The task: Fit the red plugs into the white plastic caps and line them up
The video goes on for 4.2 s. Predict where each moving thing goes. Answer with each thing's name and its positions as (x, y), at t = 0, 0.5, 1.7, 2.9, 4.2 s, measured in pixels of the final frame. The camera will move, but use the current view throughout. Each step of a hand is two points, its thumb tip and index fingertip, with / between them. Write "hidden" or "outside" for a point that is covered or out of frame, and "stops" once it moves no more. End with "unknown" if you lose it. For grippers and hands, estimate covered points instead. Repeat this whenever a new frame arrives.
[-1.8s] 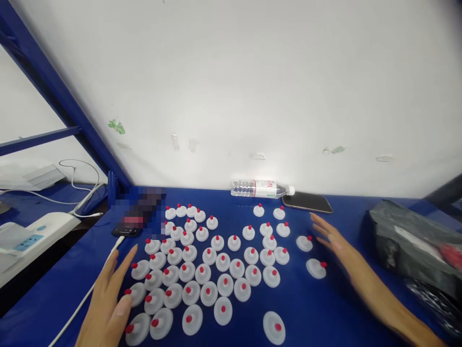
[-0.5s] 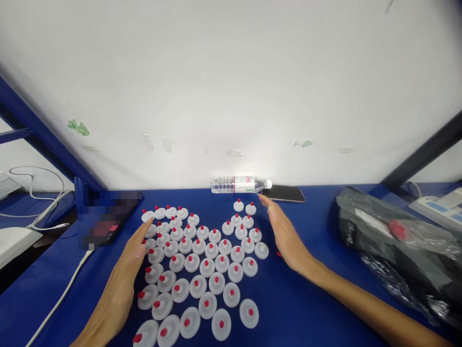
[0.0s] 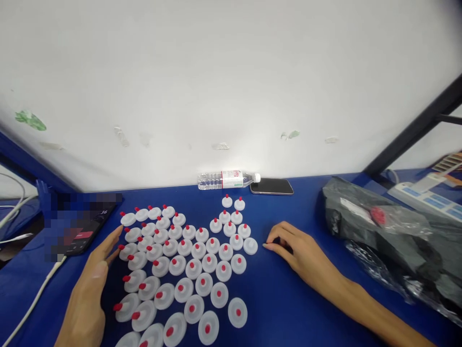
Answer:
small red plug: (253, 243) (246, 236) (252, 241) stops
right hand: (266, 244)/(269, 249) (250, 240)/(248, 240) (247, 245)/(243, 244) (272, 220)/(258, 224) (277, 218)/(284, 238)

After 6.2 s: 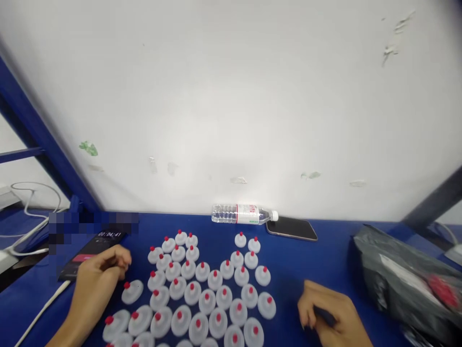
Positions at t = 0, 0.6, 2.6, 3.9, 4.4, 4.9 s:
left hand: (126, 263)/(121, 267) (138, 242)/(139, 235) unknown
right hand: (320, 329)/(311, 334) (316, 307)/(297, 310) (270, 265)/(264, 275) (259, 286)/(258, 283) (274, 255)/(265, 263) (271, 282)/(257, 266)

